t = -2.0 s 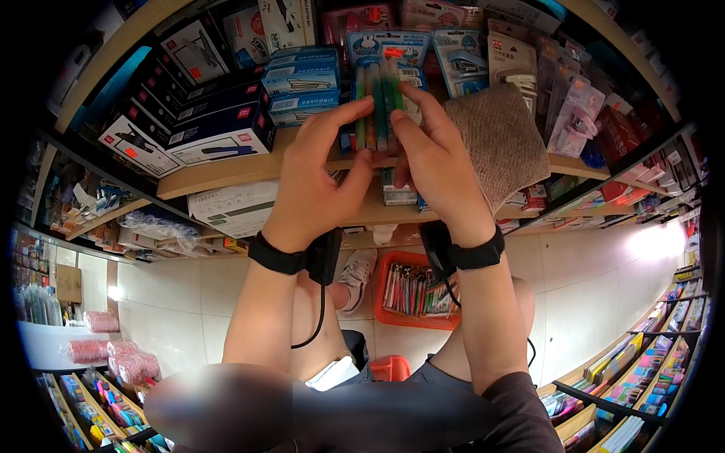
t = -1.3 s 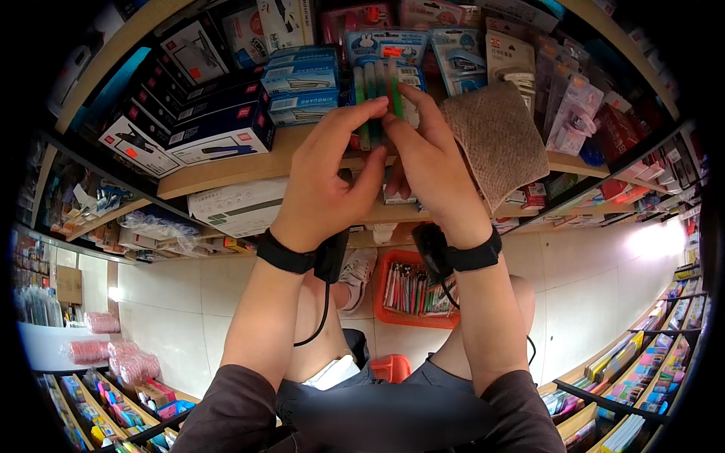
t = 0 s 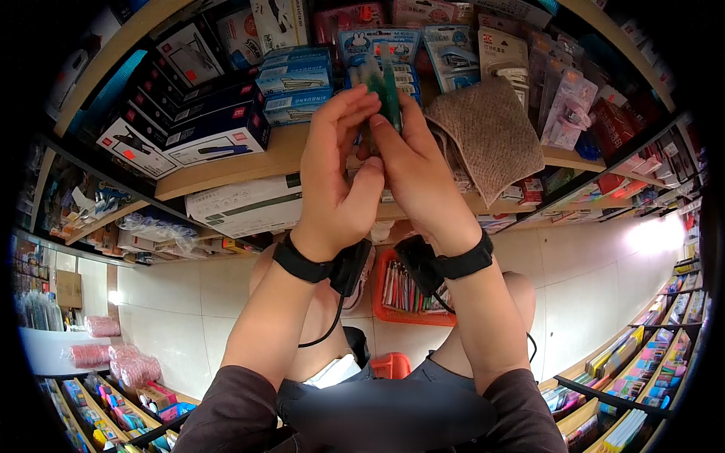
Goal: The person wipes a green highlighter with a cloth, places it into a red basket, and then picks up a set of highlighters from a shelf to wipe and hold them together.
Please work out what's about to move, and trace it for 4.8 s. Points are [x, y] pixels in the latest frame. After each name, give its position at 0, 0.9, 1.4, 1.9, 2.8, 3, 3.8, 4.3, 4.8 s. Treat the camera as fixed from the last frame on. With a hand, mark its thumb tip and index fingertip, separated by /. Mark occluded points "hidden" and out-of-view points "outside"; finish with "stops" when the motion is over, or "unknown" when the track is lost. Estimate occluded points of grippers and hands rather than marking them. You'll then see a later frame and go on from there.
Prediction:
bunch of colored highlighters with translucent ends: [378, 100] [375, 93] [362, 100] [368, 102] [382, 209] [418, 266] [458, 327] [450, 338] [457, 349]
left hand: [370, 160]/[359, 91] [365, 140]/[375, 114] [359, 133]/[357, 107] [351, 132]/[326, 95] [404, 154]/[401, 174] [470, 244]/[455, 256] [475, 330]/[467, 322] [465, 347]/[462, 333] [462, 340]/[471, 330]
right hand: [377, 122]/[381, 94] [371, 127]/[376, 93] [366, 131]/[363, 101] [370, 137]/[367, 108] [410, 299]/[405, 242] [491, 291]/[479, 269] [543, 325]/[503, 278] [462, 398]/[466, 310] [428, 351]/[436, 326]

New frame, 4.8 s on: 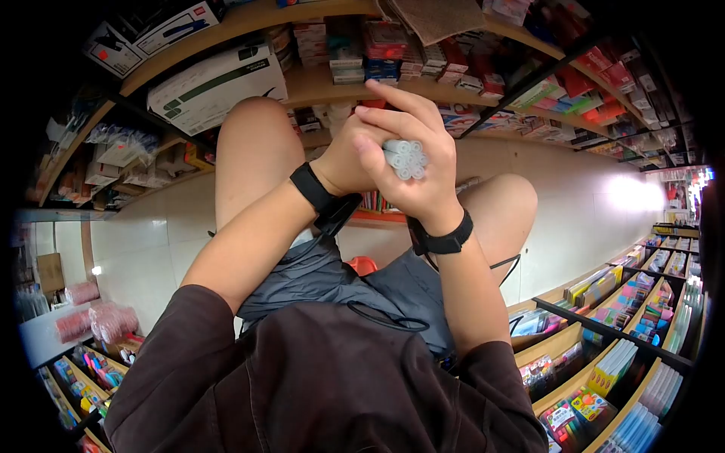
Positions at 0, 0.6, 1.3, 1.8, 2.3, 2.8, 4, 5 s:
bunch of colored highlighters with translucent ends: [402, 159] [411, 159] [463, 146] [425, 155] [430, 150] [390, 150] [399, 184] [380, 150]
left hand: [411, 163]/[418, 145] [419, 163]/[422, 143] [405, 111]/[427, 92] [398, 102]/[426, 119] [407, 99]/[440, 129] [427, 185]/[451, 131] [432, 191]/[410, 181] [398, 156]/[391, 141]
right hand: [362, 146]/[366, 110] [373, 138]/[373, 109] [443, 114]/[443, 120] [357, 137]/[401, 137] [379, 122]/[397, 137] [367, 164]/[367, 135] [395, 108]/[364, 125] [384, 139]/[362, 94]

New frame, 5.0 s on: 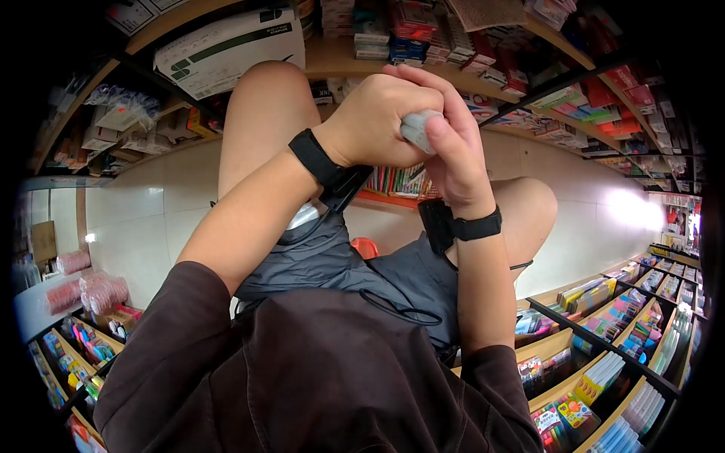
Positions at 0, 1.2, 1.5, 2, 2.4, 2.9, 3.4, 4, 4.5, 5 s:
bunch of colored highlighters with translucent ends: [417, 130] [422, 137] [419, 131] [418, 136] [417, 137] [418, 146] [420, 135] [412, 132] [411, 131] [414, 136]
left hand: [432, 140]/[428, 123] [429, 148]/[432, 131] [428, 147]/[433, 129] [428, 152]/[433, 132] [426, 155]/[429, 135] [422, 155]/[427, 142] [421, 156]/[432, 137] [430, 159]/[424, 136] [431, 156]/[423, 134] [427, 159]/[428, 139]
right hand: [432, 119]/[402, 69] [459, 125]/[401, 73] [418, 144]/[401, 72] [452, 142]/[403, 73] [422, 146]/[399, 76] [427, 137]/[397, 80] [410, 148]/[396, 78] [435, 153]/[394, 75] [431, 152]/[393, 73] [448, 137]/[396, 75]

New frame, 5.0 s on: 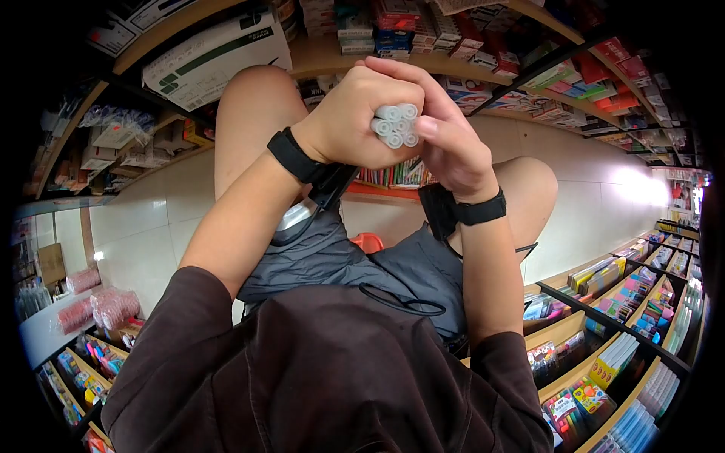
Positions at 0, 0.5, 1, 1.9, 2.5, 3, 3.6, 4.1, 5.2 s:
bunch of colored highlighters with translucent ends: [397, 125] [402, 131] [402, 136] [411, 131] [365, 85] [371, 82] [397, 74] [381, 71] [387, 113]
left hand: [414, 146]/[412, 126] [418, 152]/[425, 128] [419, 155]/[417, 136] [413, 155]/[425, 133] [409, 74]/[387, 92] [413, 56]/[387, 78] [378, 23]/[425, 47] [430, 67]/[422, 69] [424, 132]/[411, 130]
right hand: [428, 120]/[373, 66] [425, 114]/[378, 71] [410, 122]/[377, 72] [401, 143]/[379, 74] [404, 119]/[385, 73] [360, 137]/[366, 130] [368, 131]/[371, 123] [386, 121]/[391, 106] [360, 194]/[374, 193]

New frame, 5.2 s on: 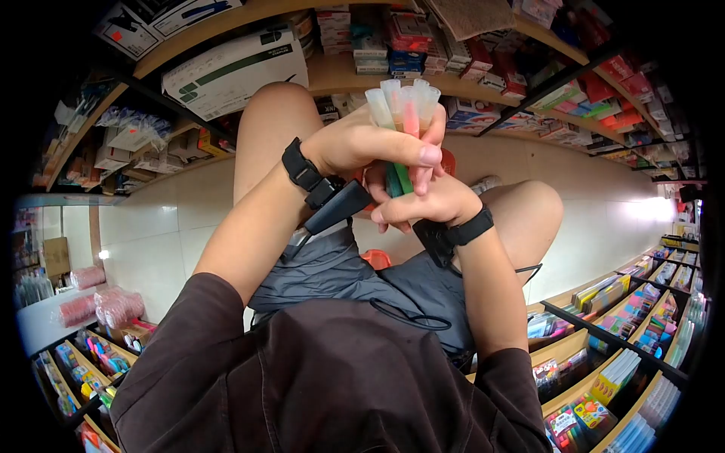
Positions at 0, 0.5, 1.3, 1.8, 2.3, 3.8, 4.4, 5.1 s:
bunch of colored highlighters with translucent ends: [403, 138] [411, 145] [413, 107] [415, 109] [414, 110] [435, 157] [434, 174] [395, 112]
left hand: [437, 158]/[425, 155] [442, 166]/[437, 154] [448, 117]/[432, 118] [449, 118]/[433, 116] [450, 122]/[435, 122] [441, 172]/[436, 156] [438, 184]/[439, 167] [443, 122]/[423, 127]
right hand: [375, 213]/[388, 212] [398, 237]/[415, 221] [373, 137]/[383, 107] [377, 134]/[386, 107] [377, 139]/[386, 104] [516, 104]/[489, 81] [444, 113]/[413, 99] [388, 159]/[397, 140]

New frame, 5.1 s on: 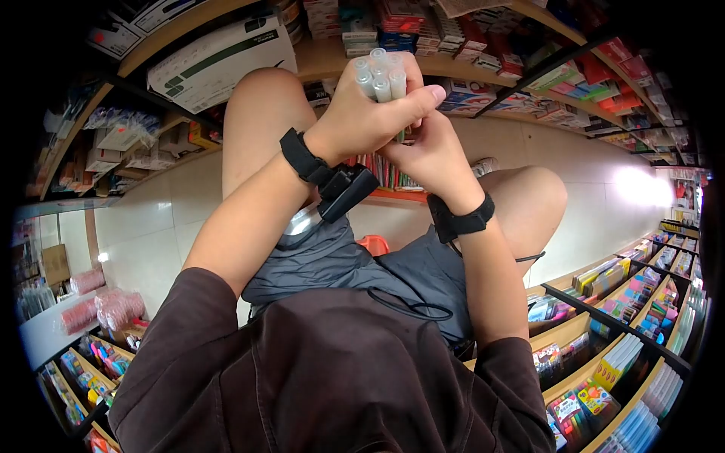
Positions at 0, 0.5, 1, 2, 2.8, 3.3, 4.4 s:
bunch of colored highlighters with translucent ends: [385, 91] [391, 92] [351, 67] [387, 76] [390, 85] [396, 98] [407, 75]
left hand: [437, 98]/[415, 105] [445, 105]/[419, 111] [354, 19]/[350, 47] [411, 46]/[411, 65] [438, 76]/[422, 92] [430, 105]/[415, 103] [403, 42]/[427, 48]
right hand: [380, 140]/[389, 120] [387, 132]/[396, 120] [437, 82]/[401, 81] [445, 84]/[423, 71] [386, 131]/[393, 133] [375, 156]/[371, 137] [389, 119]/[389, 119]

